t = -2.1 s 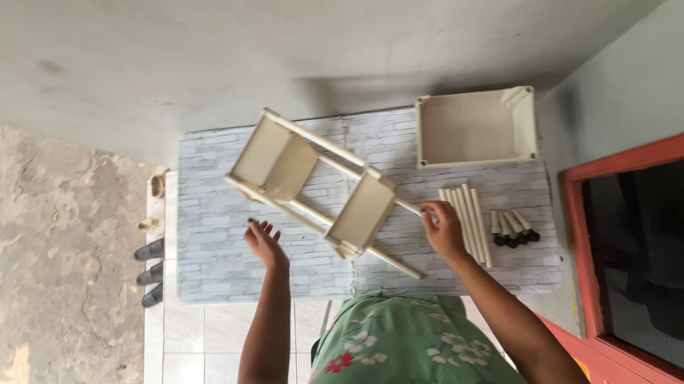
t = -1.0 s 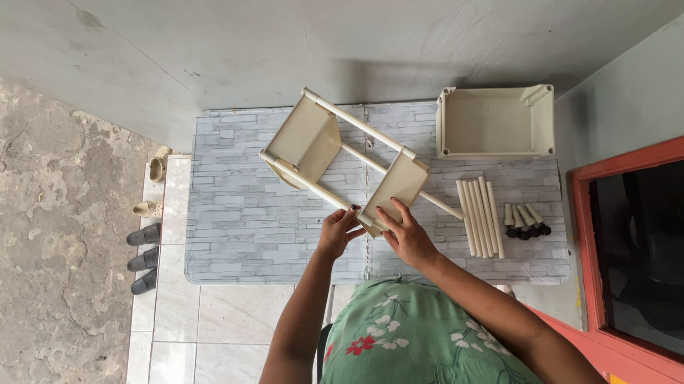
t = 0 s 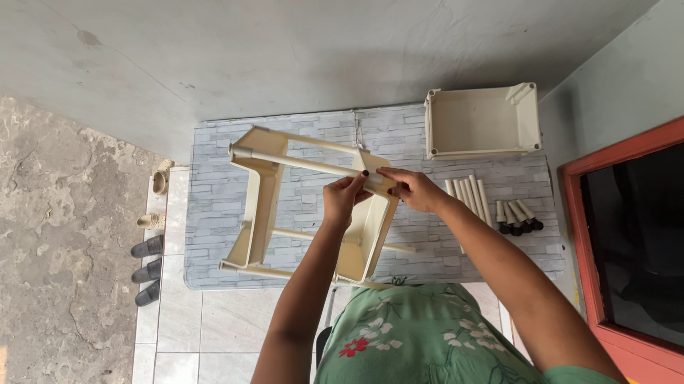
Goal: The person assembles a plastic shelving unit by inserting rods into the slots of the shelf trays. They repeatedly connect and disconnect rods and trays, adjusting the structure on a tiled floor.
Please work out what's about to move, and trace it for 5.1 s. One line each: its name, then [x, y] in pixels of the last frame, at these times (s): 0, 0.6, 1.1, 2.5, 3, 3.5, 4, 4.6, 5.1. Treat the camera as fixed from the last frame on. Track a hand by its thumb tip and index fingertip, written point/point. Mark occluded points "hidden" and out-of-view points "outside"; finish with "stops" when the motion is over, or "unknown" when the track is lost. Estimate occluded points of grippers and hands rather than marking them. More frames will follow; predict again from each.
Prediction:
cream plastic tray with attached rods: [256, 203] [295, 186] [300, 176] [305, 150] [274, 167] [290, 137] [284, 135] [294, 137] [296, 135]
cream plastic shelf tray: [367, 233] [377, 218] [379, 198] [389, 189] [377, 219] [387, 198] [384, 198] [381, 192] [383, 186]
cream plastic rod: [398, 249] [411, 258] [408, 254] [396, 254] [375, 274] [407, 257] [403, 258] [405, 257] [391, 238]
cream plastic rod: [374, 285] [406, 286] [409, 263] [407, 235] [424, 221] [433, 185] [424, 182] [423, 176] [453, 184]
cream plastic rod: [266, 272] [297, 246] [297, 229] [322, 202] [351, 172] [370, 138] [360, 136] [346, 123] [347, 118]
left hand: [361, 174]/[367, 179] [371, 155]/[372, 163] [371, 154]/[365, 148] [272, 177]/[263, 163] [302, 122]/[300, 104] [336, 107]/[333, 89] [336, 112]/[329, 94] [269, 171]/[258, 175] [332, 191]/[344, 191]
right hand: [390, 192]/[377, 171] [406, 185]/[403, 164] [406, 235]/[402, 214] [419, 248]/[421, 246] [433, 237]/[429, 236] [443, 200]/[438, 182] [436, 199]/[428, 179] [431, 193]/[434, 166] [402, 257]/[402, 241]

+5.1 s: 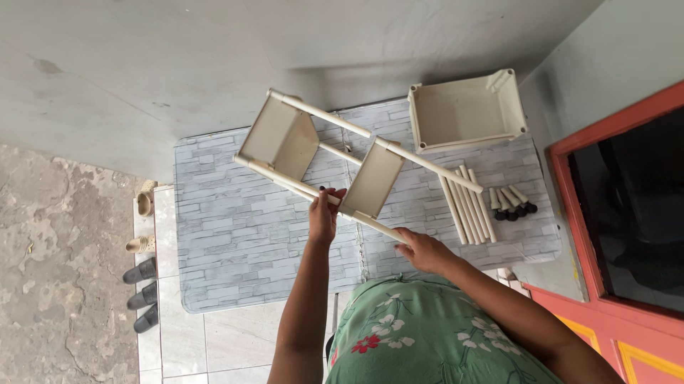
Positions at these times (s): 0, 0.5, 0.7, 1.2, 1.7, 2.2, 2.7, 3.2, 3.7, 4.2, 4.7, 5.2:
cream plastic tray with attached rods: [279, 139] [318, 134] [328, 132] [328, 129] [332, 130] [323, 132] [311, 126] [312, 127] [312, 127] [306, 125] [313, 121] [323, 115]
cream plastic shelf tray: [372, 180] [410, 196] [416, 199] [410, 193] [413, 188] [405, 183] [394, 170] [398, 170] [396, 170] [389, 169] [392, 166] [396, 166]
cream plastic rod: [385, 230] [412, 245] [415, 250] [408, 242] [410, 236] [412, 234] [402, 220] [407, 220] [403, 219] [451, 216] [482, 200] [478, 191]
cream plastic rod: [440, 171] [479, 197] [486, 205] [480, 202] [481, 194] [471, 183] [460, 167] [462, 166] [460, 166] [452, 164] [450, 166] [447, 174]
cream plastic rod: [328, 116] [377, 125] [386, 126] [383, 120] [384, 119] [372, 118] [358, 108] [361, 108] [360, 108] stops
left hand: [322, 190]/[334, 190] [362, 204]/[372, 210] [368, 205]/[378, 212] [359, 194]/[370, 203] [364, 191]/[374, 196] [360, 185]/[364, 199] [350, 176]/[353, 189] [353, 176]/[357, 187] [350, 176]/[354, 187] [346, 173]/[349, 184] [352, 177]/[322, 180] [382, 169]/[366, 155]
right hand: [397, 248]/[396, 233] [424, 264]/[422, 253] [424, 268]/[431, 261] [418, 253]/[427, 268] [424, 248]/[432, 257] [418, 245]/[433, 246] [410, 229]/[418, 238] [416, 221]/[430, 237] [412, 226]/[421, 233] [469, 238]/[470, 238] [486, 217]/[489, 212] [482, 208]/[486, 202]

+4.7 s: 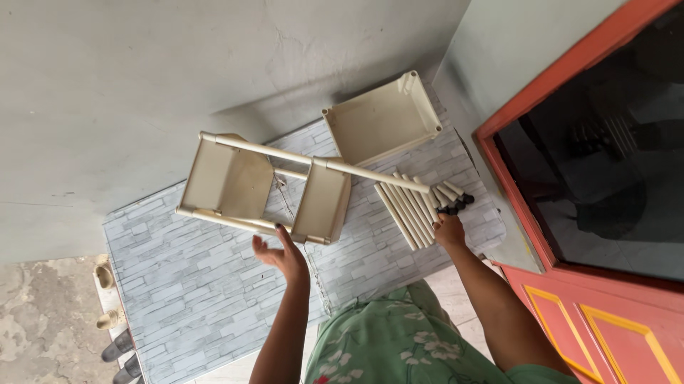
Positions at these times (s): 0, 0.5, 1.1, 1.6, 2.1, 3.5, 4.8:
cream plastic tray with attached rods: [227, 183] [231, 179] [226, 188] [221, 205] [224, 222] [227, 219] [227, 217]
cream plastic shelf tray: [322, 203] [325, 202] [327, 211] [324, 229] [322, 254] [326, 258] [326, 258]
cream plastic rod: [387, 178] [386, 187] [386, 191] [373, 204] [375, 227] [375, 234] [370, 231]
cream plastic rod: [266, 150] [267, 155] [265, 161] [267, 178] [271, 197] stops
left hand: [282, 227]/[256, 237] [309, 212]/[289, 203] [306, 205]/[307, 204] [303, 225]/[304, 223] [299, 221]/[305, 238] [311, 204]/[317, 216] [312, 210]/[326, 216]
right hand: [433, 220]/[435, 213] [430, 210]/[432, 202] [442, 164]/[427, 167] [393, 225]/[384, 208] [396, 253]/[386, 235] [388, 247]/[383, 260] [385, 252]/[391, 247]

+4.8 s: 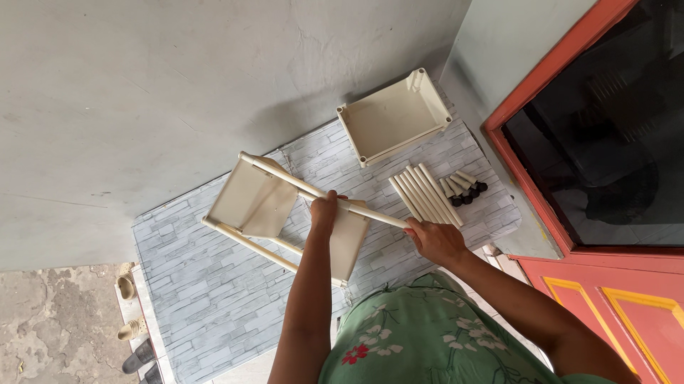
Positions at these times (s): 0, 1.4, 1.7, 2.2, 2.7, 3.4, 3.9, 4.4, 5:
cream plastic rod: [386, 219] [391, 219] [390, 219] [389, 217] [392, 220] [432, 196] [439, 186] stops
left hand: [332, 194]/[345, 200] [332, 191]/[344, 197] [333, 191]/[345, 197] [334, 191]/[347, 197] [337, 191]/[349, 197] [335, 182]/[324, 196] [341, 224]/[319, 215] [343, 230]/[328, 227] [339, 232]/[324, 230]
right hand: [406, 230]/[412, 226] [413, 229]/[424, 231] [406, 231]/[417, 225] [403, 228]/[413, 234] [408, 222]/[427, 239] [444, 223]/[446, 213] [451, 210]/[453, 204] [451, 207]/[453, 201] [455, 206]/[453, 200]

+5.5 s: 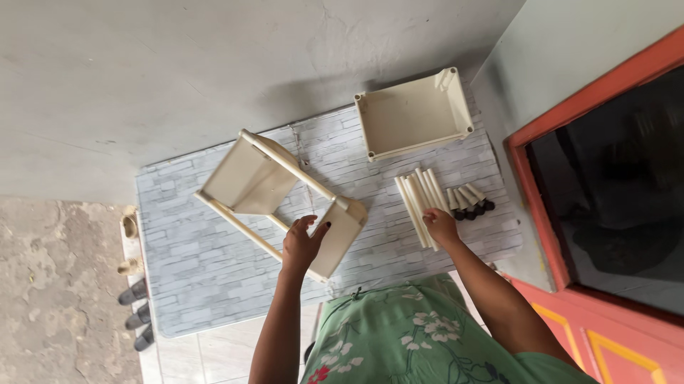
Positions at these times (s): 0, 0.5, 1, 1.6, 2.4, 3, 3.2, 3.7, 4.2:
cream plastic tray with attached rods: [248, 177] [251, 177] [259, 174] [262, 177] [253, 174] [252, 179] [237, 182] [244, 177] [244, 177]
cream plastic shelf tray: [337, 237] [337, 236] [333, 238] [341, 245] [379, 242] [410, 215] [417, 195] [423, 165] [416, 106]
cream plastic rod: [293, 170] [300, 166] [304, 168] [306, 164] [293, 156] [294, 173] [292, 171] [284, 162] [284, 162]
left hand: [327, 224]/[315, 217] [254, 217]/[216, 206] [266, 196]/[220, 163] [256, 201]/[222, 162] [246, 196]/[211, 160] [260, 197]/[215, 162] [271, 169]/[247, 149] [354, 174]/[357, 165] [357, 140]/[355, 130]
right hand: [422, 215]/[422, 209] [353, 222]/[366, 202] [310, 244]/[315, 229] [345, 250]/[358, 215] [414, 251]/[438, 219] [458, 230]/[479, 208] [472, 208]/[489, 197] [488, 168]/[484, 168] [478, 131]/[484, 118]

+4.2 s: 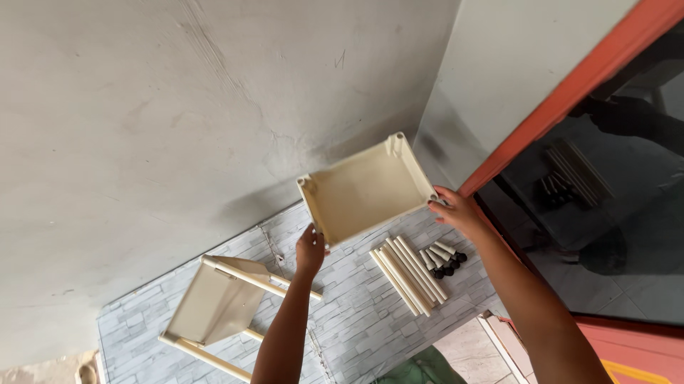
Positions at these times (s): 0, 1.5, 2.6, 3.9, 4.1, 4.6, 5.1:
cream plastic tray with attached rods: [217, 302] [217, 302] [271, 312] [294, 327] [294, 326] [296, 325] [298, 322]
cream plastic rod: [255, 281] [255, 281] [316, 293] [319, 304] [320, 304] [326, 300] [336, 301]
left hand: [321, 235]/[316, 223] [283, 263]/[266, 244] [242, 325]/[242, 327] [286, 277]/[288, 293] stops
right hand: [429, 204]/[431, 189] [373, 238]/[370, 230] [345, 309]/[346, 296] [339, 312]/[364, 321] [339, 310]/[367, 318] [344, 315]/[360, 314] [354, 317]/[370, 320]

